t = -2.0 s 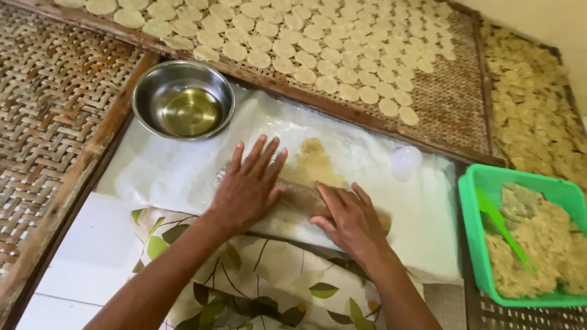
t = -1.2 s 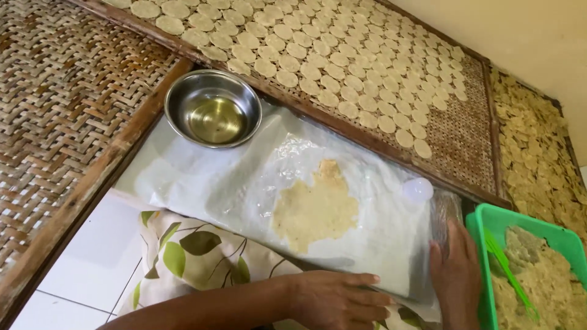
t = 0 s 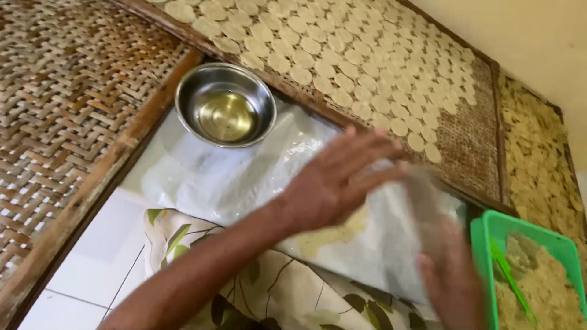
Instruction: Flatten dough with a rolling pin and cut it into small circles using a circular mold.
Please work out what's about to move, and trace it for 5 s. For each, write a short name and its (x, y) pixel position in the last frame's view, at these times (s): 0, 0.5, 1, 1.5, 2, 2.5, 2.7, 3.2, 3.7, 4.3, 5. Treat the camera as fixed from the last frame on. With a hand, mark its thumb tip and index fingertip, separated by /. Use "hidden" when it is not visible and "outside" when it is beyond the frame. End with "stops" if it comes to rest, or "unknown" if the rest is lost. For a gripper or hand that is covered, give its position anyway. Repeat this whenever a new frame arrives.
plastic-wrapped wooden rolling pin: (429, 225) (342, 233) (330, 244) (350, 233) (358, 219) (372, 219) (369, 214) (361, 216) (361, 214) (356, 225) (362, 196)
left hand: (372, 193)/(405, 171) (330, 184)/(347, 152) (311, 205)/(319, 170) (331, 181)/(342, 148) (346, 159)/(361, 126) (362, 166)/(380, 130) (366, 165)/(385, 136) (356, 167)/(375, 139) (337, 169)/(355, 138) (353, 201)/(374, 168) (364, 145)/(394, 125)
right hand: (424, 263)/(451, 227) (323, 237)/(332, 201) (315, 251)/(322, 216) (334, 220)/(344, 191) (358, 197)/(357, 171) (348, 225)/(358, 187) (350, 221)/(357, 185) (342, 218)/(352, 184) (342, 218)/(348, 181) (343, 228)/(347, 201) (365, 179)/(366, 154)

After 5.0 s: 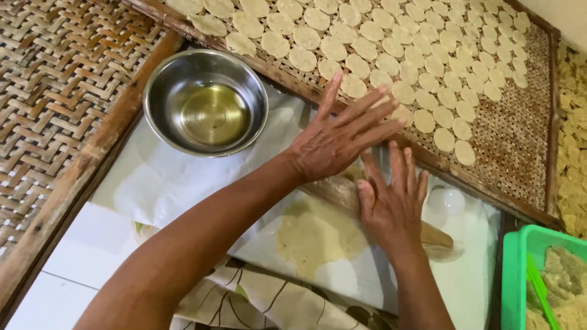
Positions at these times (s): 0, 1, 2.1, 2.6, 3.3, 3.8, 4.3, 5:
plastic-wrapped wooden rolling pin: (360, 204) (366, 177) (350, 180) (348, 203) (344, 250) (365, 188) (369, 182) (336, 232)
left hand: (365, 143)/(402, 121) (352, 136)/(368, 95) (339, 167)/(338, 127) (315, 217)/(327, 173) (304, 252)/(330, 208) (356, 152)/(374, 109) (356, 132)/(384, 92) (303, 227)/(313, 181)
right hand: (364, 183)/(367, 153) (388, 161)/(391, 150) (365, 182)/(372, 162) (352, 227)/(370, 198) (344, 272)/(358, 234) (383, 164)/(383, 146) (387, 154)/(394, 145) (338, 252)/(351, 214)

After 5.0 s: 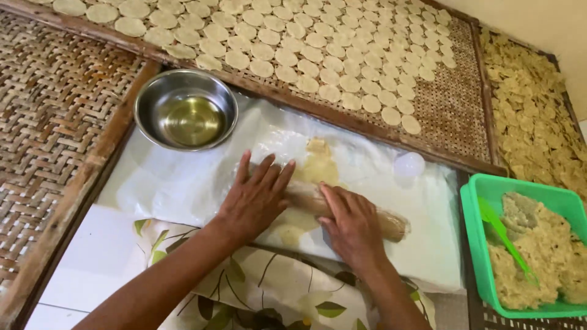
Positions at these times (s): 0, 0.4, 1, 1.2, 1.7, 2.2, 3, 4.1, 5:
plastic-wrapped wooden rolling pin: (316, 202) (335, 168) (319, 175) (315, 182) (312, 197) (321, 169) (325, 211) (350, 147) (345, 203)
left hand: (288, 203)/(291, 162) (309, 155)/(321, 131) (283, 169)/(301, 143) (275, 179)/(293, 150) (289, 179)/(290, 147) (310, 155)/(312, 118) (290, 199)/(286, 161) (329, 118)/(330, 81) (310, 189)/(297, 153)
right hand: (321, 219)/(326, 183) (338, 190)/(347, 157) (330, 201)/(333, 167) (327, 208)/(325, 176) (328, 216)/(325, 176) (336, 175)/(336, 150) (308, 227)/(326, 189) (360, 130)/(366, 103) (347, 198)/(351, 167)

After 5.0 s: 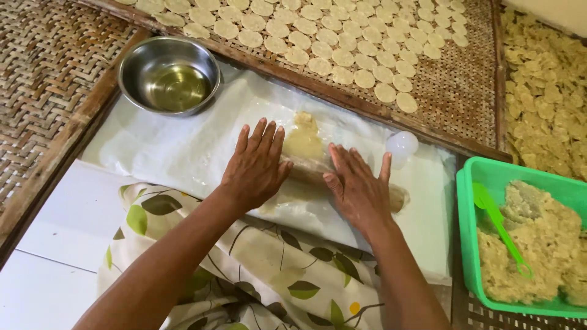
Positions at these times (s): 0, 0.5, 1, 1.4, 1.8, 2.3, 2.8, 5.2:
plastic-wrapped wooden rolling pin: (316, 177) (352, 188) (418, 213) (411, 200) (405, 187) stops
small translucent round plastic mold: (402, 145) (402, 145) (402, 145) (402, 145) (384, 142) (303, 138) (291, 138) (268, 148)
left hand: (290, 165)/(278, 129) (282, 196)/(283, 153) (312, 273)/(334, 264) (334, 262)/(339, 251) (330, 252)/(347, 244) (336, 254)/(371, 244) (333, 257)/(365, 245) unknown
right hand: (326, 175)/(333, 145) (356, 214)/(375, 176) (408, 231)/(439, 205) (388, 160)/(399, 134) (378, 151)/(385, 127) (300, 150)/(298, 122) (292, 148)/(288, 122) (272, 160)/(264, 133)

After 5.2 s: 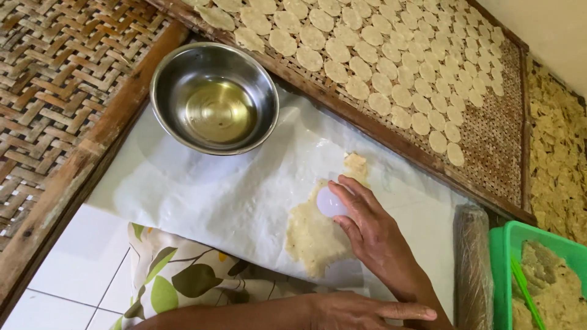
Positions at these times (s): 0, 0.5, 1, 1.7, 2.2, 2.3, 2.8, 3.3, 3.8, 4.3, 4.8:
small translucent round plastic mold: (332, 201) (324, 199) (329, 200) (329, 200) hidden hidden hidden hidden (320, 201) (321, 202) (398, 190)
right hand: (335, 217)/(331, 183) (327, 216)/(321, 181) (401, 192)/(410, 152) (404, 198)/(405, 171) (339, 213)/(321, 192) (337, 219)/(315, 194) (326, 218)/(316, 187) (332, 215)/(319, 187) (331, 215)/(319, 188) (327, 217)/(319, 188) (389, 209)/(400, 172)

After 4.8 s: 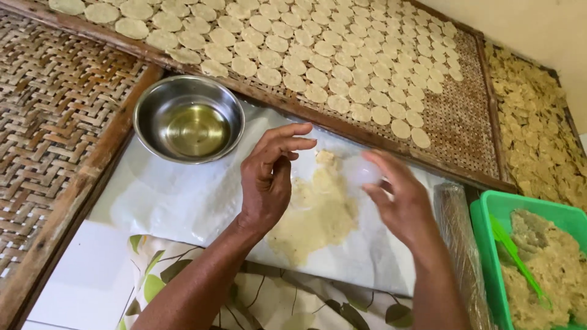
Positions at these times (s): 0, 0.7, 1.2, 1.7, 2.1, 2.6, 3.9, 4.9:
small translucent round plastic mold: (361, 171) (360, 198) (331, 202) (325, 202) (324, 203) (324, 204) (370, 183) (375, 191)
right hand: (357, 189)/(360, 156) (363, 212)/(361, 183) (337, 217)/(328, 188) (332, 217)/(321, 188) (329, 216)/(320, 187) (331, 219)/(320, 192) (370, 199)/(371, 169) (377, 203)/(378, 173)

